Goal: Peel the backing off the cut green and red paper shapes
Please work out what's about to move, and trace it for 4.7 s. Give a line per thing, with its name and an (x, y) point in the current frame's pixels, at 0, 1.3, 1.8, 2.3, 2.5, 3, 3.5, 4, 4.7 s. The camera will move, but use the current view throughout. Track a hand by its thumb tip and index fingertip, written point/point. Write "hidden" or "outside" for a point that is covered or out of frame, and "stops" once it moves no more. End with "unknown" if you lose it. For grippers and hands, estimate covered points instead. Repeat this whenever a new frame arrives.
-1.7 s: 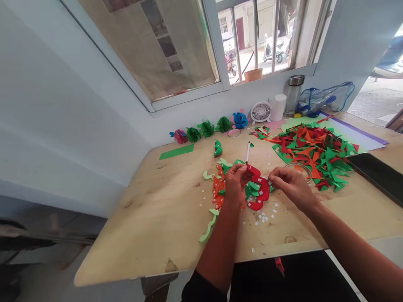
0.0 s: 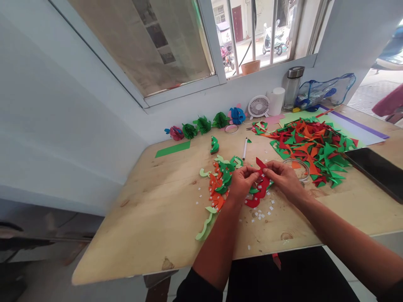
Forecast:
red wavy paper cutout: (262, 170) (258, 164) (260, 166) (262, 166) (262, 166) (261, 166) (260, 165) (253, 166) (259, 166)
left hand: (261, 173)/(259, 174) (260, 169)/(260, 169) (261, 172)/(260, 174) (263, 172)/(261, 175) (264, 173)/(261, 175) (263, 173)/(261, 175) (261, 172)/(260, 175) (251, 167)/(248, 167) (258, 169)/(258, 168)
right hand: (262, 170)/(261, 173) (260, 174)/(259, 178) (262, 175)/(262, 182) (263, 176)/(261, 180) (263, 176)/(261, 180) (262, 177)/(259, 179) (261, 176)/(261, 181) (265, 180)/(270, 190) (260, 174)/(263, 179)

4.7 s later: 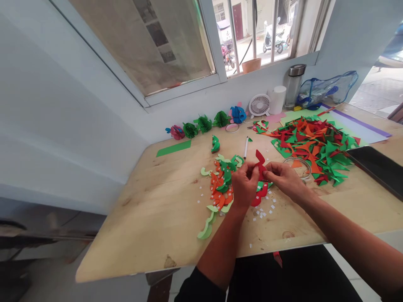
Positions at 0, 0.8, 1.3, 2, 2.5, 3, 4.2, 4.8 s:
red wavy paper cutout: (260, 164) (266, 159) (268, 155) (268, 157) (268, 156) (268, 156) (248, 162) (250, 164)
left hand: (259, 168)/(260, 167) (263, 169)/(261, 167) (260, 170)/(263, 166) (262, 169)/(263, 169) (260, 166)/(261, 170) (257, 165)/(258, 170) (246, 162)/(245, 163) (248, 162)/(246, 165)
right hand: (262, 173)/(264, 178) (263, 170)/(271, 176) (265, 168)/(267, 171) (264, 172)/(263, 172) (264, 171)/(265, 171) (265, 170)/(265, 171) (265, 176)/(262, 178) (265, 185)/(266, 186)

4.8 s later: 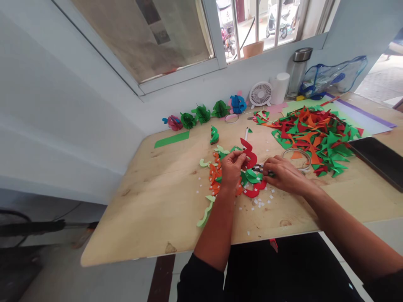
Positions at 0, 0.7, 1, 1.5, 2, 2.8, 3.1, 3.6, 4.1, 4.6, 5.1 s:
red wavy paper cutout: (249, 154) (253, 157) (259, 161) (262, 162) (263, 163) (264, 162) (262, 159) (262, 158) (261, 158) stops
red wavy paper cutout: (256, 190) (256, 190) (255, 171) (259, 168) (260, 170) (263, 171) (259, 169) (259, 165) stops
left hand: (247, 153)/(246, 155) (252, 157)/(251, 159) (257, 161)/(258, 162) (259, 162)/(261, 165) (260, 163)/(262, 165) (263, 160)/(261, 164) (259, 158)/(259, 162) (254, 158)/(254, 157) (258, 160)/(257, 162) (257, 159)/(255, 162) (257, 156)/(253, 160)
right hand: (264, 176)/(265, 177) (272, 177)/(271, 181) (270, 156)/(266, 159) (266, 153)/(263, 155) (265, 154)/(264, 154) (267, 147)/(265, 147) (263, 147)/(262, 153) (260, 153)/(265, 159) (259, 155)/(261, 159) (260, 152)/(264, 161) (260, 157)/(257, 159)

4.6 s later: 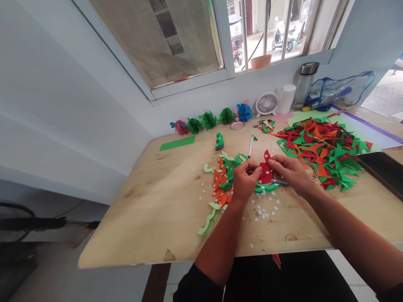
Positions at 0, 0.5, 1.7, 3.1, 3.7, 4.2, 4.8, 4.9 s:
red wavy paper cutout: (266, 168) (264, 167) (265, 167) (270, 169) (272, 170) (278, 174) stops
red wavy paper cutout: (266, 175) (265, 174) (263, 173) (267, 176) (267, 175) (249, 172) (274, 178) (275, 179)
left hand: (263, 169)/(260, 171) (263, 166)/(259, 169) (264, 166)/(260, 168) (266, 170)/(262, 171) (262, 169)/(259, 170) (246, 164)/(244, 167) (269, 174)/(265, 176) (271, 174)/(268, 177)
right hand: (267, 162)/(270, 171) (266, 167)/(263, 168) (269, 168)/(269, 168) (275, 171)/(272, 169) (278, 170)/(276, 166) (284, 177)/(279, 175) (284, 175)/(277, 171) (284, 175)/(278, 171)

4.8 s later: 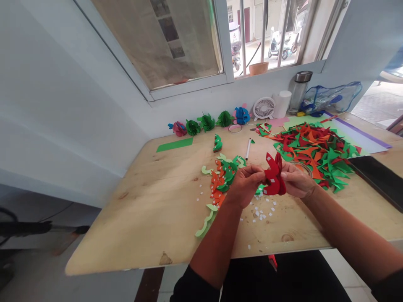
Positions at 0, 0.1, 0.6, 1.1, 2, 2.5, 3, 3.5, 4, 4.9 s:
red wavy paper cutout: (276, 174) (276, 175) (275, 174) (281, 174) (270, 169) (271, 170) (265, 166) (263, 168) stops
red wavy paper cutout: (271, 179) (273, 180) (274, 179) (271, 180) (269, 176) (269, 178) (257, 174) (261, 174) stops
left hand: (267, 175)/(263, 177) (268, 175)/(265, 178) (271, 173)/(268, 176) (267, 178)/(264, 179) (271, 177)/(266, 179) (270, 178)/(266, 181) (256, 172)/(254, 172) (257, 171)/(254, 171) (262, 171)/(258, 172) (262, 167)/(258, 172)
right hand: (280, 176)/(274, 172) (280, 176)/(275, 173) (278, 176)/(270, 171) (287, 173)/(282, 172) (273, 165)/(265, 162) (268, 166)/(263, 170) (268, 163)/(271, 170) (264, 170)/(267, 176) (264, 170)/(261, 175) (263, 170)/(265, 177)

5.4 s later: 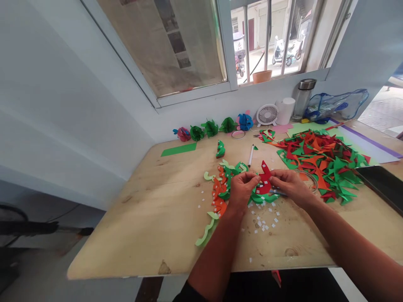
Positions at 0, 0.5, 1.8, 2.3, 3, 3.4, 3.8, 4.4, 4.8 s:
red wavy paper cutout: (264, 178) (264, 178) (263, 179) (264, 178) (265, 180) (265, 180) (264, 181) (264, 183) (265, 193)
red wavy paper cutout: (264, 185) (263, 185) (263, 185) (263, 185) (264, 186) (264, 187) (264, 188) (265, 192) (268, 204)
left hand: (264, 175)/(260, 180) (263, 175)/(259, 180) (262, 178)/(261, 175) (259, 179)/(260, 176) (261, 180)/(261, 168) (261, 181)/(261, 168) (261, 180)/(262, 168) (260, 176)/(260, 170) (262, 179)/(263, 178)
right hand: (266, 180)/(265, 186) (266, 180)/(266, 187) (265, 180)/(264, 185) (264, 182)/(265, 186) (266, 175)/(269, 185) (267, 175)/(270, 185) (267, 173)/(271, 186) (265, 178)/(271, 189) (265, 185)/(274, 197)

